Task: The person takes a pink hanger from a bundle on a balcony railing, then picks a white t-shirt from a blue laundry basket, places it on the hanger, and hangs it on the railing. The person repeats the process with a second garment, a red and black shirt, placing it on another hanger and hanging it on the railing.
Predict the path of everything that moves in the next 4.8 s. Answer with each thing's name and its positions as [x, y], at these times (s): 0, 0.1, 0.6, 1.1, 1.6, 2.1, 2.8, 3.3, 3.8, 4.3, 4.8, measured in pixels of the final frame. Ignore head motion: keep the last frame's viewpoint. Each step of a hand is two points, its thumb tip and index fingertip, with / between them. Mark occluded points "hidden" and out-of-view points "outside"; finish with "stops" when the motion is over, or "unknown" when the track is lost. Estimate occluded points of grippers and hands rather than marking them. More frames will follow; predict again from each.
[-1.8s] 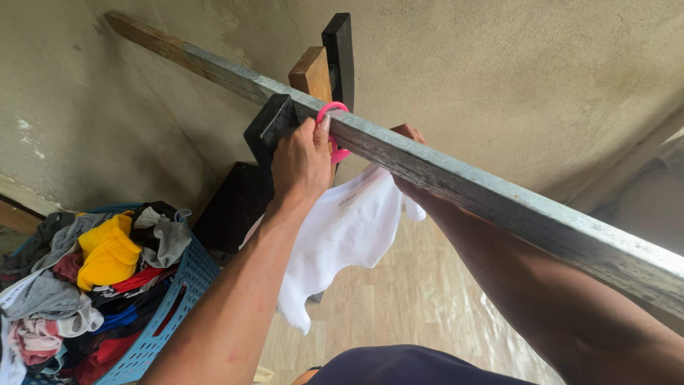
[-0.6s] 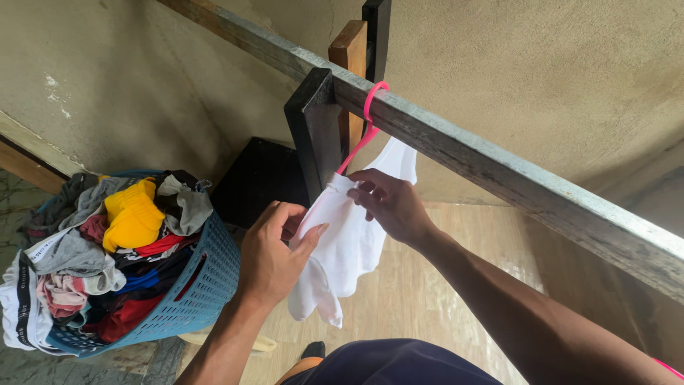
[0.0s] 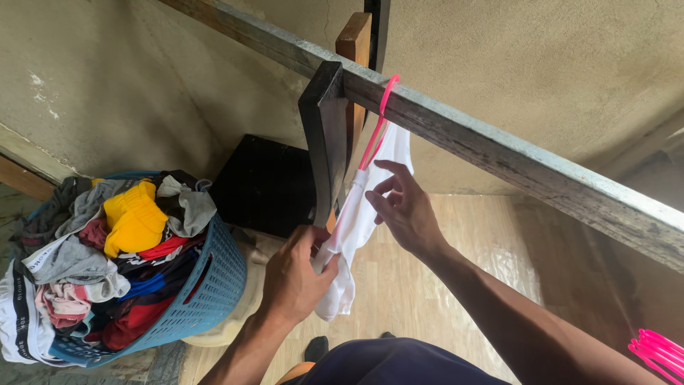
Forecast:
white t-shirt: [358, 219] [358, 220] [373, 222] [374, 219] [378, 218] [360, 191] stops
left hand: [337, 256]/[326, 238] [337, 262]/[326, 241] [375, 278]/[352, 222] [344, 258]/[347, 220] [330, 261]/[331, 222] [397, 301]/[407, 279] outside outside outside outside outside
right hand: [370, 196]/[377, 164] [370, 199]/[380, 168] [381, 207]/[379, 195] [366, 229]/[365, 229] [404, 251]/[401, 249] [468, 305]/[462, 299] outside outside outside outside outside

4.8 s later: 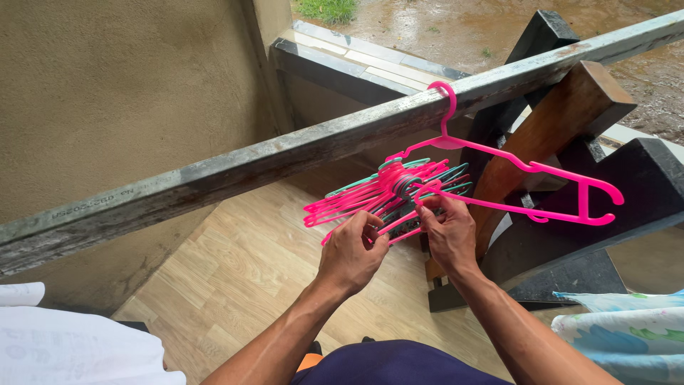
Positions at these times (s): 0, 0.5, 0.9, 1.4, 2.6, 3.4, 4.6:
pink hanger: [401, 222] [383, 260] [325, 297] outside outside outside outside
left hand: [387, 236]/[378, 229] [377, 273]/[366, 251] [320, 307]/[319, 297] outside unknown
right hand: [420, 208]/[420, 205] [389, 243]/[393, 241] [330, 285]/[329, 274] [212, 381]/[223, 367] outside outside outside

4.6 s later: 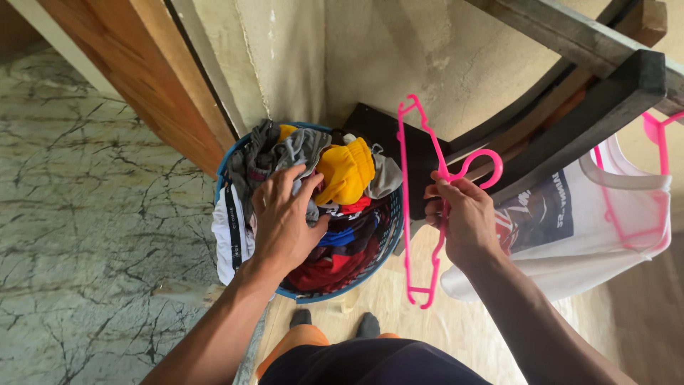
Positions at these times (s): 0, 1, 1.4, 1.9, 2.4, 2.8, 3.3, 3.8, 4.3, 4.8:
pink hanger: [427, 198] [301, 175] [330, 196] [296, 182] [282, 187] [278, 183] [281, 180] [285, 174] [282, 177] [275, 172]
red and black shirt: [353, 207] [353, 207] [353, 207] [353, 207] [342, 201] [328, 218] [342, 213] [332, 210] [380, 213] [346, 210]
left hand: [324, 219]/[318, 176] [287, 201]/[261, 146] [297, 216]/[292, 163] [315, 177]/[298, 145] [290, 187]/[290, 162] [282, 175]/[279, 155] [294, 181]/[286, 151] [297, 187]/[287, 142] [288, 183]/[282, 149] [289, 173]/[259, 125]
right hand: [442, 182]/[433, 177] [312, 176]/[308, 182] [339, 193]/[359, 197] [278, 220]/[294, 183] [331, 201]/[341, 195] [337, 217]/[336, 223] [358, 207]/[372, 193] [330, 231]/[339, 215] [406, 206]/[402, 199] [323, 251]/[344, 198]

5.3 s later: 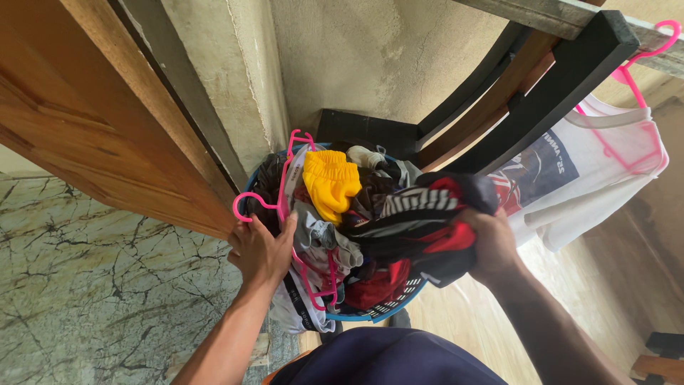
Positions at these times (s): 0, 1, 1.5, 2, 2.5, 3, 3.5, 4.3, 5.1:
red and black shirt: [427, 227] [539, 237] [635, 276] [653, 341] outside outside outside outside outside
left hand: [295, 217]/[252, 215] [373, 259]/[384, 231] [371, 262]/[372, 239] [433, 280]/[424, 241] [438, 274]/[430, 249] [431, 273]/[434, 255] [430, 291]/[421, 261] [381, 273]/[372, 239] outside
right hand: [459, 216]/[450, 198] [633, 225]/[614, 209] outside outside/[651, 274] outside [552, 336]/[560, 287] [439, 294]/[430, 281] outside outside

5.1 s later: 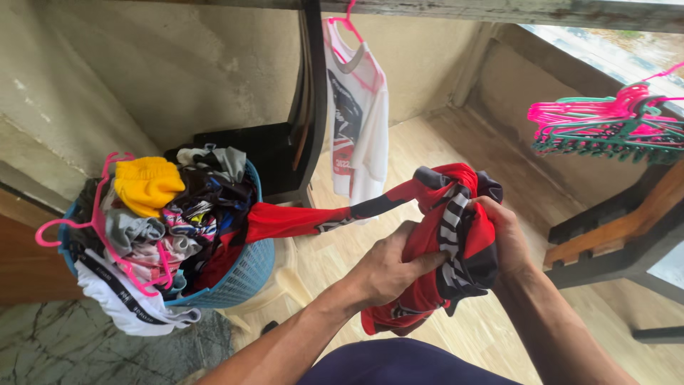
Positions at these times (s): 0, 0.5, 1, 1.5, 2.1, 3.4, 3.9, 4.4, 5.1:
red and black shirt: [438, 246] [448, 263] [436, 266] [437, 255] [465, 257] [433, 246] [403, 214] [402, 226] [421, 225]
left hand: [442, 255]/[433, 241] [452, 250]/[450, 251] [451, 213]/[462, 229] [450, 205]/[428, 180] [502, 239]/[510, 233] [409, 190]/[423, 200] [373, 166]/[385, 166] [380, 167]/[386, 165] [400, 180]/[386, 185]
right hand: [473, 202]/[451, 204] [483, 218]/[463, 225] [496, 234]/[467, 236] [484, 253]/[475, 252] [477, 262]/[471, 249] [514, 215]/[503, 212] [427, 244]/[432, 208] [444, 183]/[432, 206] [452, 150]/[445, 162]

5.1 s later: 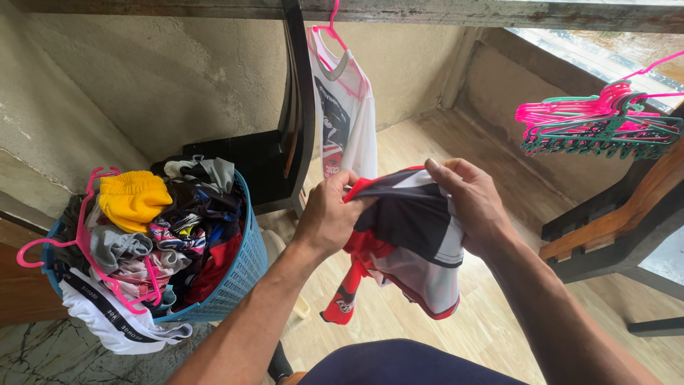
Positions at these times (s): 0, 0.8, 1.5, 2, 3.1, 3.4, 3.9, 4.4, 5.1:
red and black shirt: [404, 235] [401, 234] [379, 228] [379, 236] [382, 238] [384, 233] [386, 240] [393, 246] [395, 245]
left hand: [380, 191]/[368, 196] [378, 224]/[376, 203] [345, 177]/[361, 170] [365, 161]/[374, 154] [369, 172]/[383, 173] [370, 197]/[382, 180] [339, 187]/[355, 184] [366, 261]/[363, 236] [369, 274]/[373, 251]
right hand: [431, 159]/[426, 171] [443, 160]/[433, 164] [421, 181]/[417, 190] [398, 205]/[398, 207] [395, 240]/[393, 227] [445, 185]/[427, 185] [423, 242]/[405, 209] [424, 197]/[411, 199] [427, 181]/[422, 194]

